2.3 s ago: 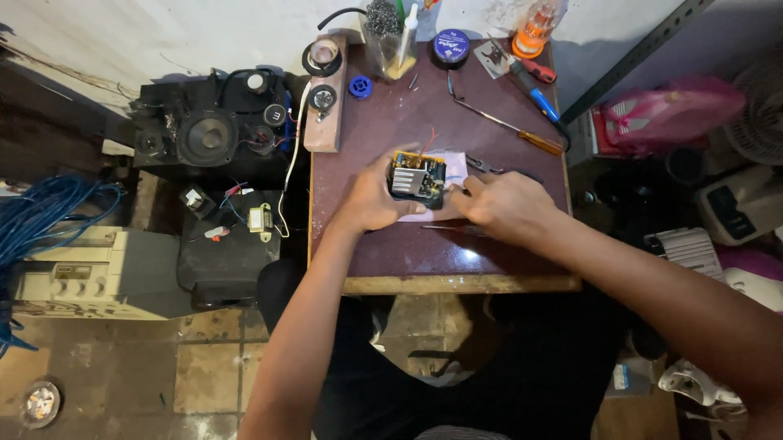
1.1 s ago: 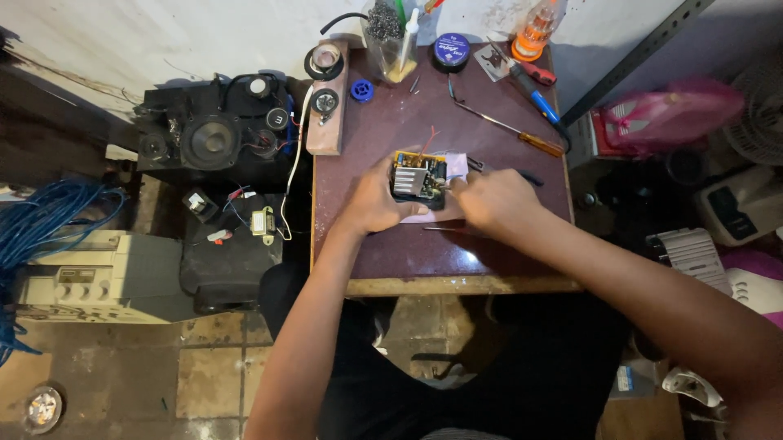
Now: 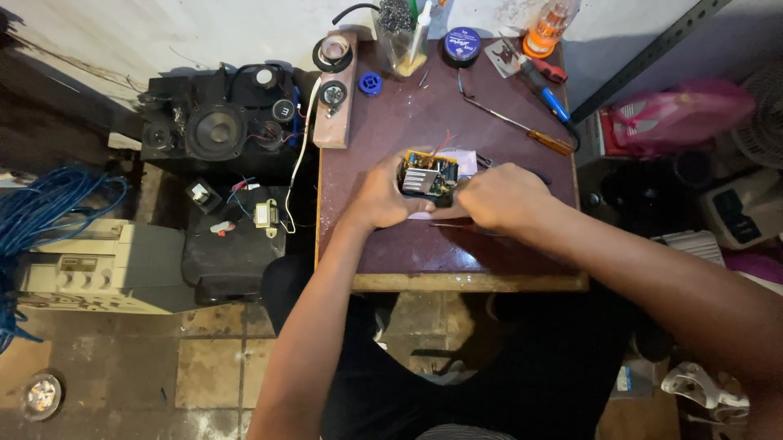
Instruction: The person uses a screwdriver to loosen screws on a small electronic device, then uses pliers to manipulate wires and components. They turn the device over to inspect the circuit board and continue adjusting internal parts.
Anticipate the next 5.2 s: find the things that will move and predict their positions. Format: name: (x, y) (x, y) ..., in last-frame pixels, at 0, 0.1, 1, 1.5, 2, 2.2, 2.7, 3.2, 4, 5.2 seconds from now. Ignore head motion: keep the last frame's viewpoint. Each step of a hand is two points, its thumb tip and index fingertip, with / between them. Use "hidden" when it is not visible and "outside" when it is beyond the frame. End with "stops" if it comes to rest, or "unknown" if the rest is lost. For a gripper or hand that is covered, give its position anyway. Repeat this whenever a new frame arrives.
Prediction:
left hand: (430, 208)/(428, 150) (431, 209)/(429, 150) (431, 207)/(424, 149) (429, 207)/(423, 158) (433, 209)/(425, 161) (431, 210)/(422, 162) (432, 207)/(424, 159) (432, 209)/(425, 157) (433, 210)/(420, 166) (431, 210)/(421, 171)
right hand: (473, 198)/(478, 204) (473, 198)/(478, 206) (480, 198)/(463, 177) (477, 198)/(470, 191) (474, 205)/(480, 200) (474, 202)/(479, 198) (477, 206)/(480, 200) (480, 197)/(479, 194) (477, 195)/(472, 191) (472, 192)/(485, 203)

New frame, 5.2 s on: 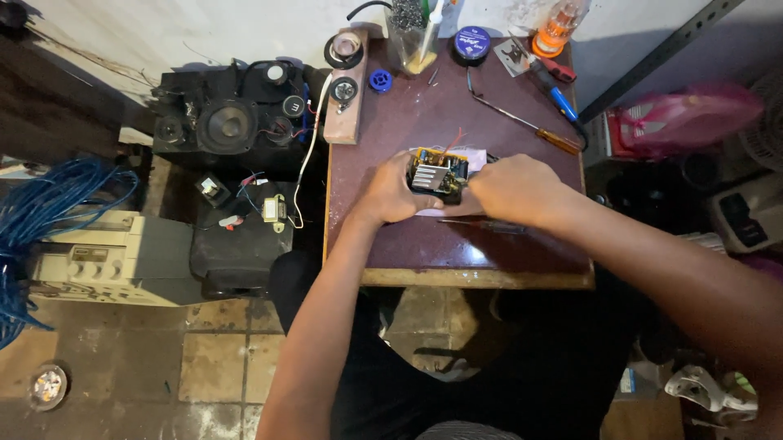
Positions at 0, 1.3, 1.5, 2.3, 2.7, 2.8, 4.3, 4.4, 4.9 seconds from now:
small red-handled screwdriver: (477, 224) (480, 228) (492, 197) (473, 182) (477, 164) (476, 161) (476, 152) stops
slim silver utility knife: (462, 182) (539, 184) stops
right hand: (481, 189)/(494, 200) (479, 238)/(485, 229) (493, 205)/(495, 199) (477, 190)/(489, 196) (478, 175)/(485, 177) (480, 170)/(483, 170) (475, 169)/(501, 162) stops

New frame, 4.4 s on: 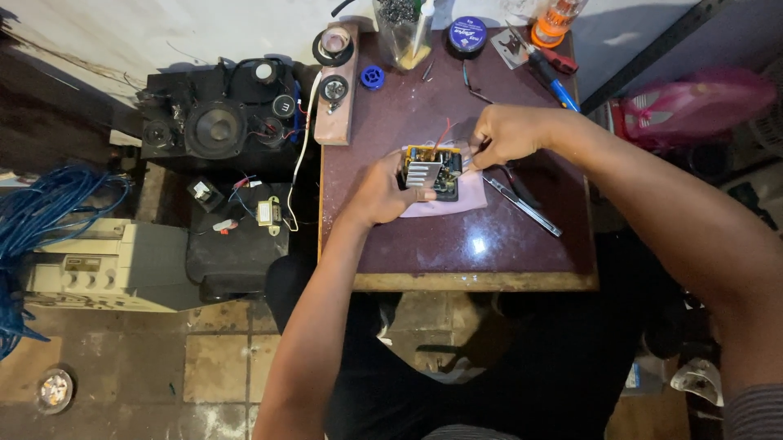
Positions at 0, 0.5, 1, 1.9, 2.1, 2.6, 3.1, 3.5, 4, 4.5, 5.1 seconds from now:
small red-handled screwdriver: (472, 153) (476, 154) (478, 183) (474, 179) (481, 173) (478, 173) (473, 179) stops
right hand: (472, 168)/(500, 163) (477, 172)/(505, 164) (479, 190)/(493, 188) (478, 183)/(491, 189) (480, 179)/(486, 181) (475, 181)/(484, 184) (475, 184)/(492, 186) (471, 182)/(485, 187) (471, 182)/(487, 190) (470, 187)/(484, 186) (467, 183)/(475, 192)

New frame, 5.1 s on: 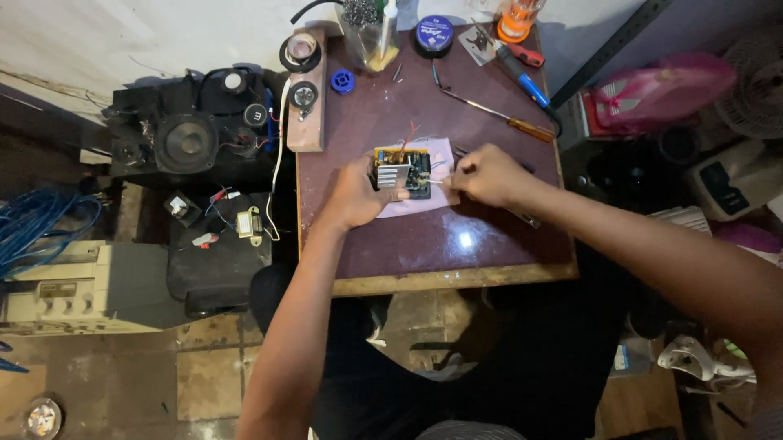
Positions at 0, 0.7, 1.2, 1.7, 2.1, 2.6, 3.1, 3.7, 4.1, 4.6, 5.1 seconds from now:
small circuit board device with heatsink: (401, 174) (400, 174) (400, 174) (398, 178) (397, 174) (389, 201) (389, 190) (390, 190) (391, 199) (397, 179) (410, 173)
small red-handled screwdriver: (448, 181) (444, 178) (443, 174) (442, 172) (446, 172) (459, 215) (426, 259) (439, 267) (446, 282) (442, 239) (436, 206)
left hand: (408, 193)/(397, 167) (404, 192)/(395, 163) (407, 195)/(399, 165) (403, 203)/(396, 175) (404, 197)/(396, 170) (407, 225)/(370, 145) (328, 176)/(369, 154) (347, 179)/(389, 174) (351, 192)/(397, 189) (354, 164)/(383, 151) (355, 160)/(387, 161)
right hand: (442, 183)/(451, 192) (444, 178)/(450, 183) (444, 179)/(452, 176) (441, 180)/(456, 176) (445, 176)/(459, 174) (446, 221)/(455, 211) (423, 269)/(421, 250) (436, 280)/(433, 256) (443, 298)/(445, 271) (437, 243)/(436, 225) (436, 234)/(436, 210)

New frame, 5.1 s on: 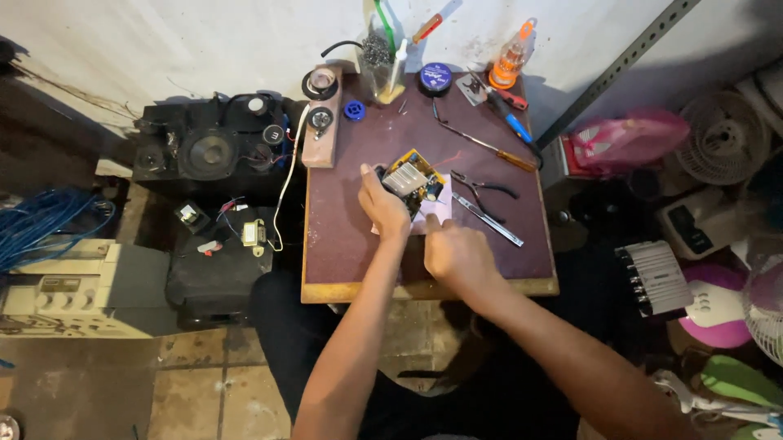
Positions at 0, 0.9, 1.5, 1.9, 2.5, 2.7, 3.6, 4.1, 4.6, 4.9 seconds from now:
left hand: (365, 169)/(393, 172) (381, 157)/(384, 173) (386, 152)/(389, 167) (387, 156)/(391, 164) (389, 149)/(396, 156) (381, 145)/(389, 151) (376, 156)/(379, 172) (388, 155)/(396, 156) (379, 150)/(387, 151) (369, 157)/(387, 161)
right hand: (434, 241)/(433, 220) (432, 228)/(424, 220) (434, 230)/(427, 220) (431, 228)/(424, 218) (433, 223)/(427, 215) (432, 228)/(428, 219) (438, 229)/(426, 222) (429, 228)/(424, 221) (437, 232)/(421, 213) (436, 238)/(424, 213)

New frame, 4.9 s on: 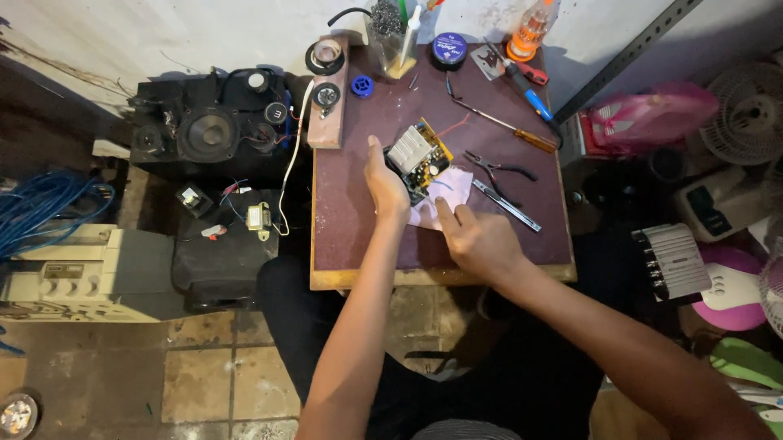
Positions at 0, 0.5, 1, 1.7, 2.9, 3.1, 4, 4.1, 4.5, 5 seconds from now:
small red-handled screwdriver: (434, 203) (435, 203) (439, 203) (451, 203) (450, 201) (450, 198) (444, 204) (441, 205) (446, 204) (446, 199)
left hand: (380, 138)/(398, 142) (378, 139)/(400, 140) (383, 140)/(411, 148) (381, 142)/(409, 164) (376, 149)/(395, 157) (378, 141)/(394, 148) (382, 144)/(394, 151) (380, 148)/(395, 154) (386, 140)/(396, 151) (392, 139)/(399, 136)
right hand: (451, 225)/(439, 199) (437, 249)/(444, 202) (450, 220)/(444, 198) (451, 210)/(450, 219) (450, 206)/(441, 209) (451, 204)/(437, 206) (450, 217)/(451, 216) (450, 219)/(452, 219) (449, 213)/(436, 211) (443, 211)/(433, 212)

